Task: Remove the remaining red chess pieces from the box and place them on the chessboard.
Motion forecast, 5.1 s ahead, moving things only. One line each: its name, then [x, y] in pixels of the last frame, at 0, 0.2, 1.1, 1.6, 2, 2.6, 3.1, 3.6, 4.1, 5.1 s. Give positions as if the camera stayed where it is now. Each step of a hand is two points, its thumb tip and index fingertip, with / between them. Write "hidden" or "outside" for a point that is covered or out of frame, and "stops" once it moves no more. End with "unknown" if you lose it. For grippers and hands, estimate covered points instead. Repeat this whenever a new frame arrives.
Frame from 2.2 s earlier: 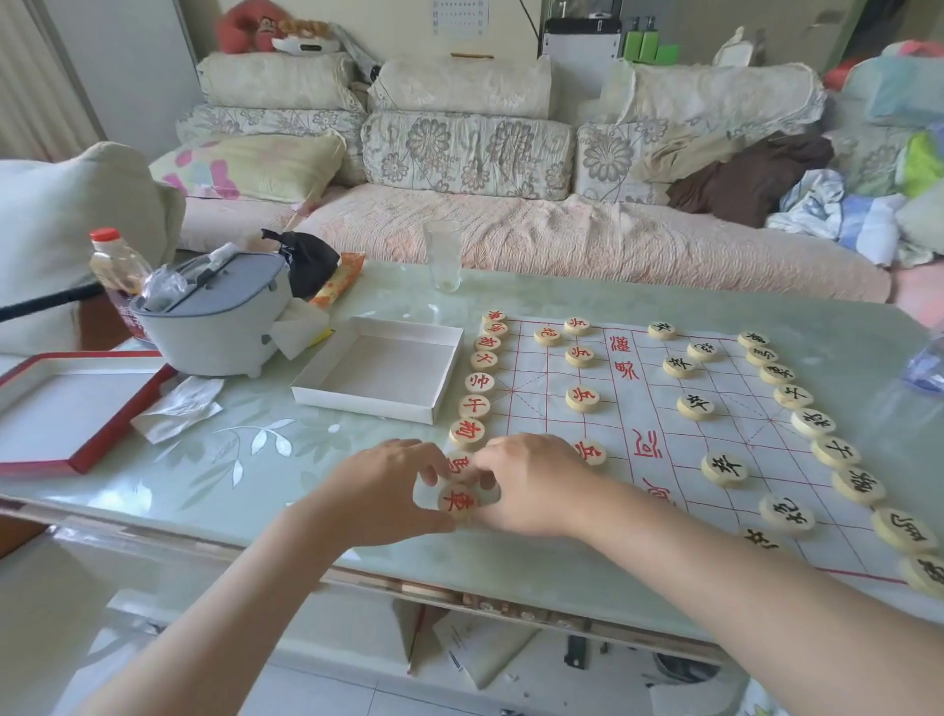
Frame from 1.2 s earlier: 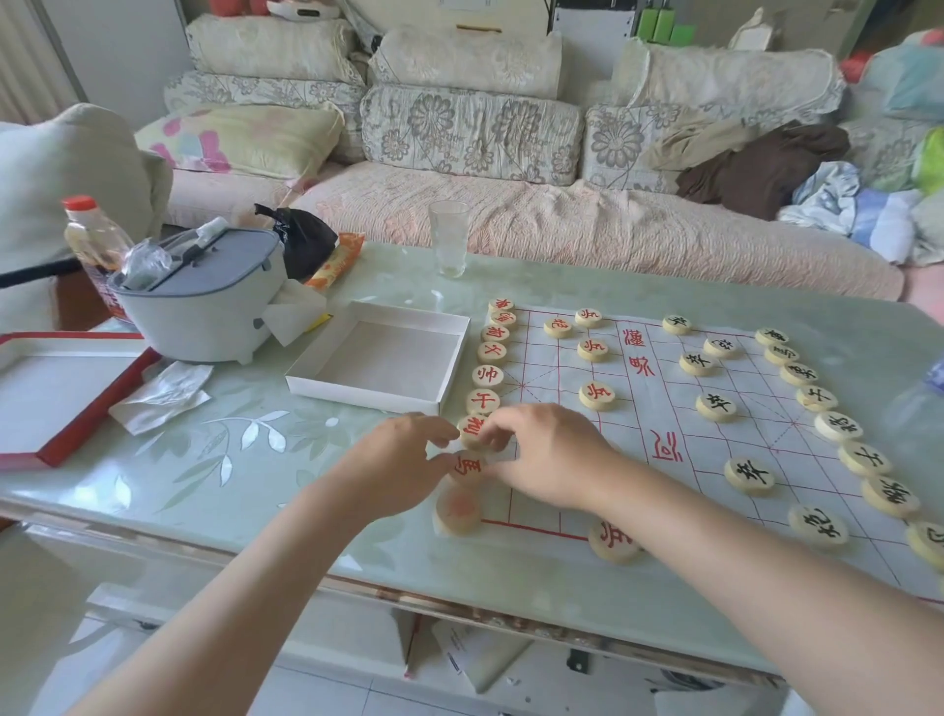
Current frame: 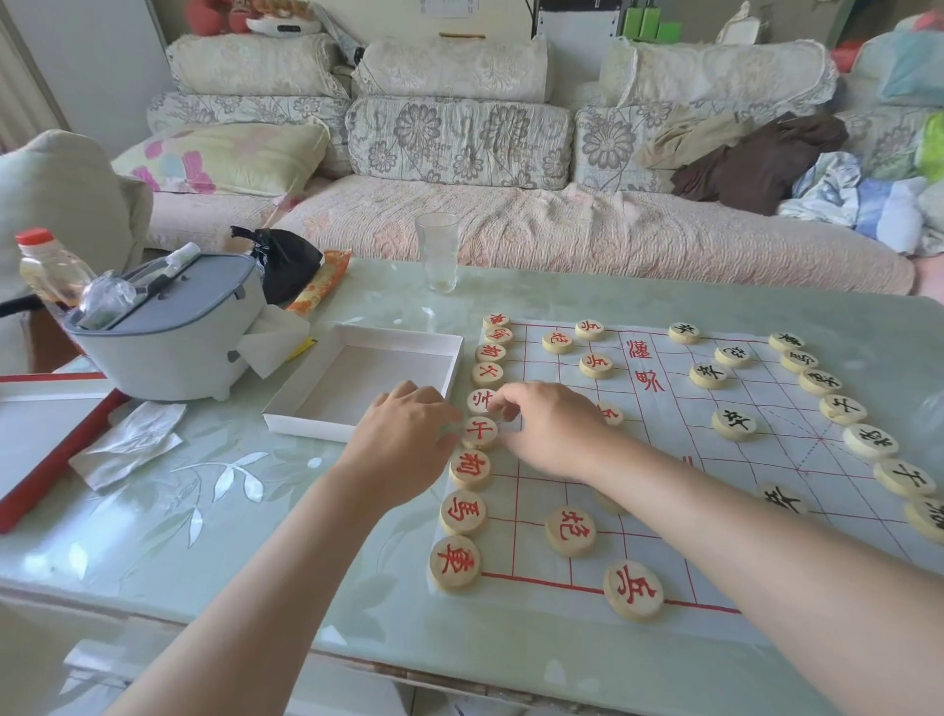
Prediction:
left hand: [458, 422]/[468, 411] [473, 419]/[482, 414] [475, 428]/[475, 416] [476, 432]/[479, 412] [466, 412]/[474, 392] [461, 394]/[483, 390] [460, 391]/[484, 391] [438, 400]/[459, 379] [465, 399]/[481, 390] [464, 367]/[482, 357]
right hand: [498, 428]/[489, 405] [501, 437]/[481, 416] [486, 425]/[478, 421] [481, 440]/[478, 417] [504, 405]/[494, 387] [491, 403]/[476, 384] [488, 408]/[484, 384] [487, 408]/[478, 378] [483, 411]/[478, 383] [488, 380]/[470, 363]

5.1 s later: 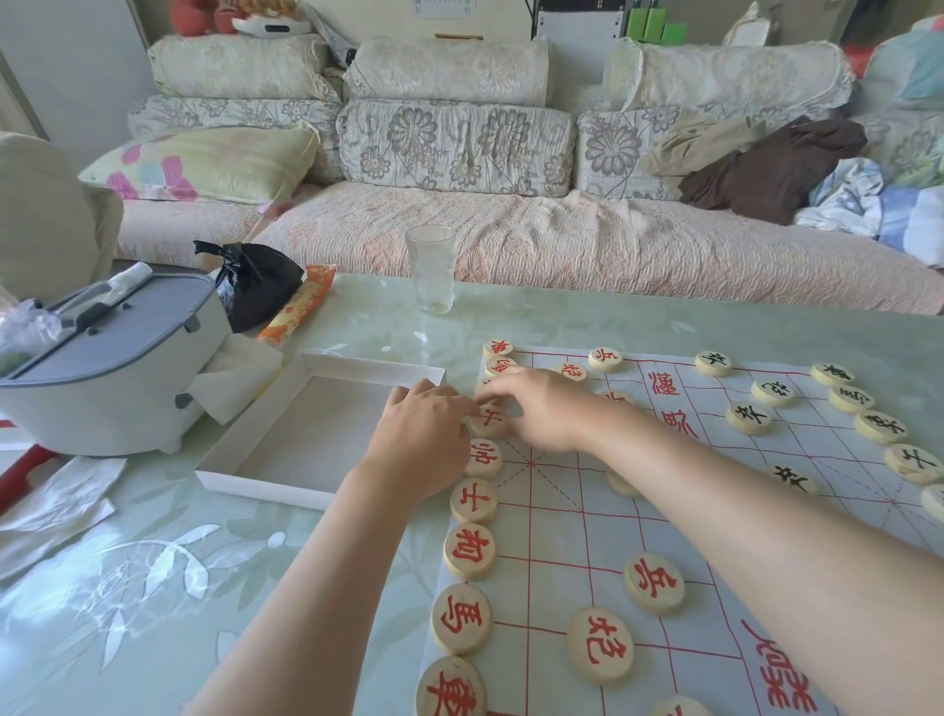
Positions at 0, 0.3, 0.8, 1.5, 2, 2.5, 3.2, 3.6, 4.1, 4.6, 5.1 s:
left hand: [462, 414]/[484, 399] [467, 419]/[491, 408] [466, 413]/[489, 411] [461, 413]/[486, 409] [454, 384]/[470, 358] [485, 381]/[495, 366] [484, 348]/[493, 350] [481, 356]/[490, 344] [488, 352]/[486, 341] [485, 351]/[476, 345] [484, 360]/[479, 348]
right hand: [491, 427]/[468, 405] [485, 424]/[490, 407] [500, 425]/[483, 396] [497, 431]/[487, 407] [520, 388]/[502, 377] [494, 393]/[486, 378] [503, 367]/[498, 358] [511, 363]/[496, 357] [500, 363]/[490, 353] stops

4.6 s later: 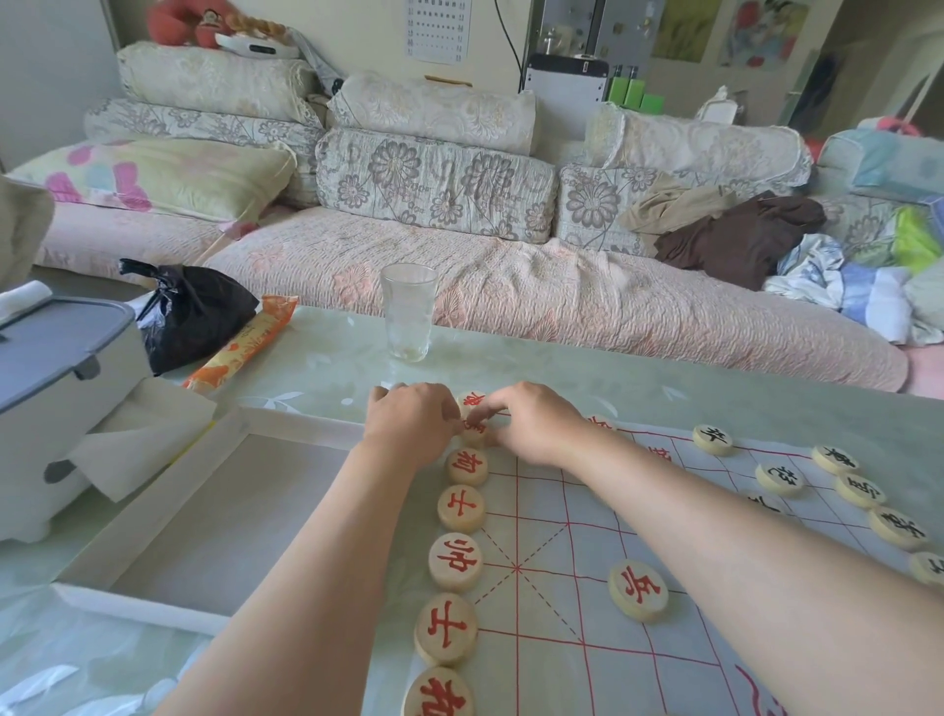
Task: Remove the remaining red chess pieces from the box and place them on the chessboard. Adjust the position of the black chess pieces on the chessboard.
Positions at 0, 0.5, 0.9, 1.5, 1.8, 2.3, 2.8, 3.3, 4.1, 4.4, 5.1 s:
red chariot chess piece: [472, 402] [472, 402] [472, 402] [494, 401] [495, 406] [484, 406] stops
left hand: [464, 414]/[454, 406] [463, 425]/[457, 410] [435, 397]/[451, 387] [441, 400]/[459, 387] [450, 403]/[467, 394] [446, 409]/[471, 393] [447, 408]/[471, 391] [561, 377]/[569, 360] [682, 429]/[687, 406] [692, 434]/[697, 409] [696, 434]/[707, 421]
right hand: [483, 431]/[466, 419] [479, 438]/[469, 417] [513, 405]/[481, 375] [472, 403]/[496, 404] [524, 409]/[476, 390] [489, 406]/[486, 388] [473, 410]/[481, 389] [637, 390]/[619, 370] [714, 445]/[701, 421] [707, 447]/[708, 415] [753, 425]/[749, 381]

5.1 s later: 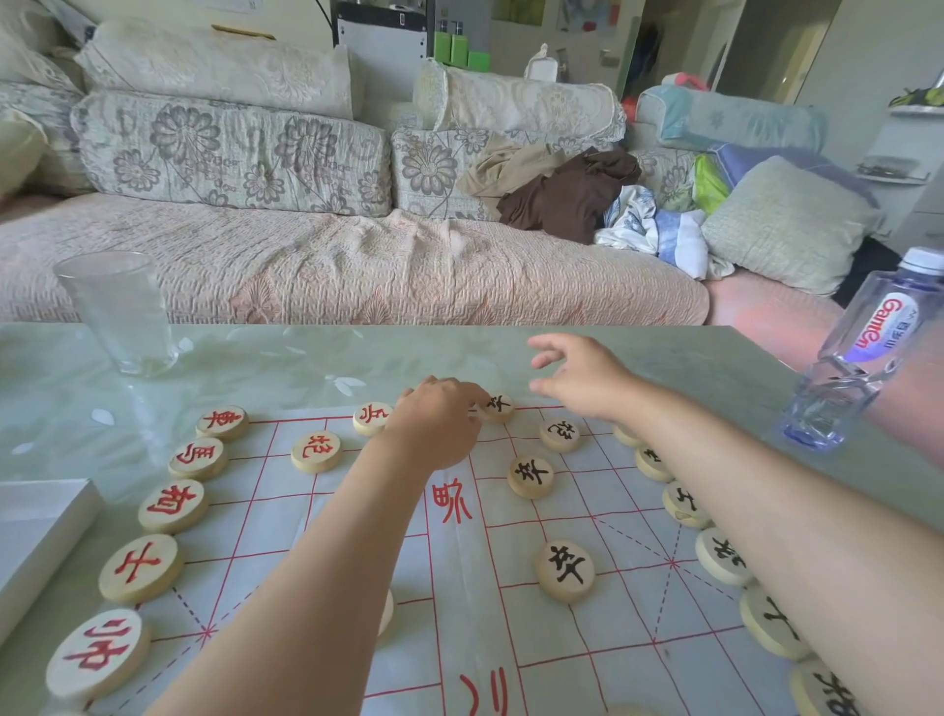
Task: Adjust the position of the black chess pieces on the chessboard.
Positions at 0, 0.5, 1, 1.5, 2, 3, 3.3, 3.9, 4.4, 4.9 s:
left hand: [474, 406]/[490, 388] [498, 407]/[492, 376] [494, 406]/[494, 387] [513, 435]/[526, 421] [545, 494]/[539, 454] [539, 504]/[530, 453] [559, 409]/[556, 382] [604, 385]/[612, 383] [607, 387]/[612, 378] [601, 401]/[607, 378]
right hand: [532, 384]/[529, 339] [546, 438]/[541, 405] [548, 446]/[546, 402] [550, 440]/[554, 392] [546, 438]/[545, 404] [550, 441]/[553, 398] [650, 382]/[635, 364] [644, 395]/[622, 379] [641, 394]/[625, 382] [632, 398]/[620, 384]

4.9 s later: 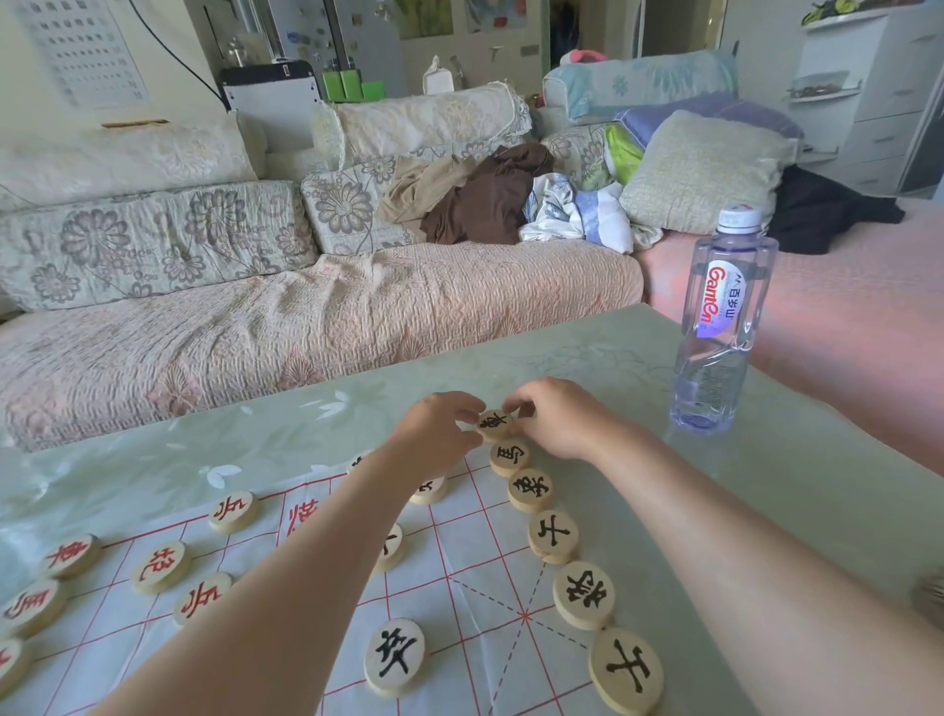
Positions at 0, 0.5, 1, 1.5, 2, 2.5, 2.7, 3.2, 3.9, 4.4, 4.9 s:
left hand: [476, 433]/[483, 405] [484, 427]/[481, 400] [492, 467]/[491, 446] [504, 461]/[493, 443] [502, 478]/[506, 461] [520, 496]/[506, 473] [524, 497]/[510, 474] [510, 505]/[500, 485] [518, 552]/[542, 532] [517, 548]/[521, 514] [519, 547]/[527, 507]
right hand: [509, 420]/[501, 406] [510, 418]/[509, 400] [506, 450]/[512, 448] [515, 446]/[527, 455] [551, 458]/[547, 461] [536, 471]/[542, 476] [530, 483]/[539, 485] [549, 469]/[558, 471] [566, 536]/[561, 528] [596, 525]/[566, 522] [587, 526]/[562, 516]

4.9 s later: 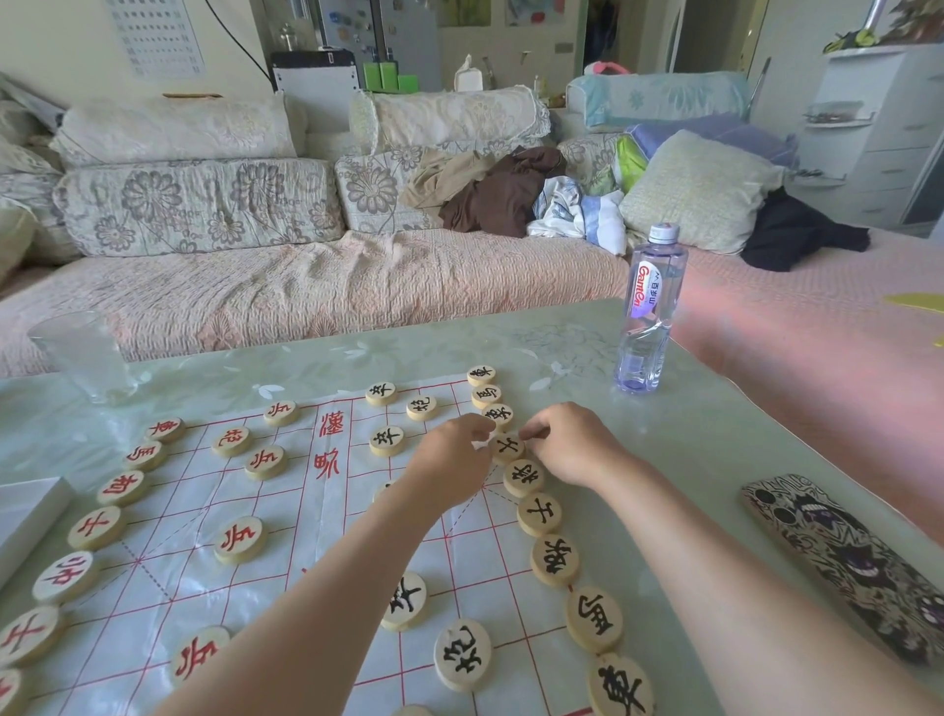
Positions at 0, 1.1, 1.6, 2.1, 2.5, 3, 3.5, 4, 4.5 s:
left hand: [483, 443]/[492, 421] [481, 458]/[489, 444] [504, 477]/[505, 453] [497, 479]/[497, 450] [518, 516]/[523, 489] [527, 517]/[516, 489] [457, 488]/[456, 464] [370, 504]/[379, 459] [373, 515]/[377, 469]
right hand: [532, 437]/[517, 432] [546, 453]/[523, 447] [528, 478]/[525, 454] [547, 463]/[532, 444] [562, 512]/[540, 496] [535, 520]/[527, 493] [499, 483]/[480, 463] [378, 507]/[406, 483] [374, 520]/[388, 498]

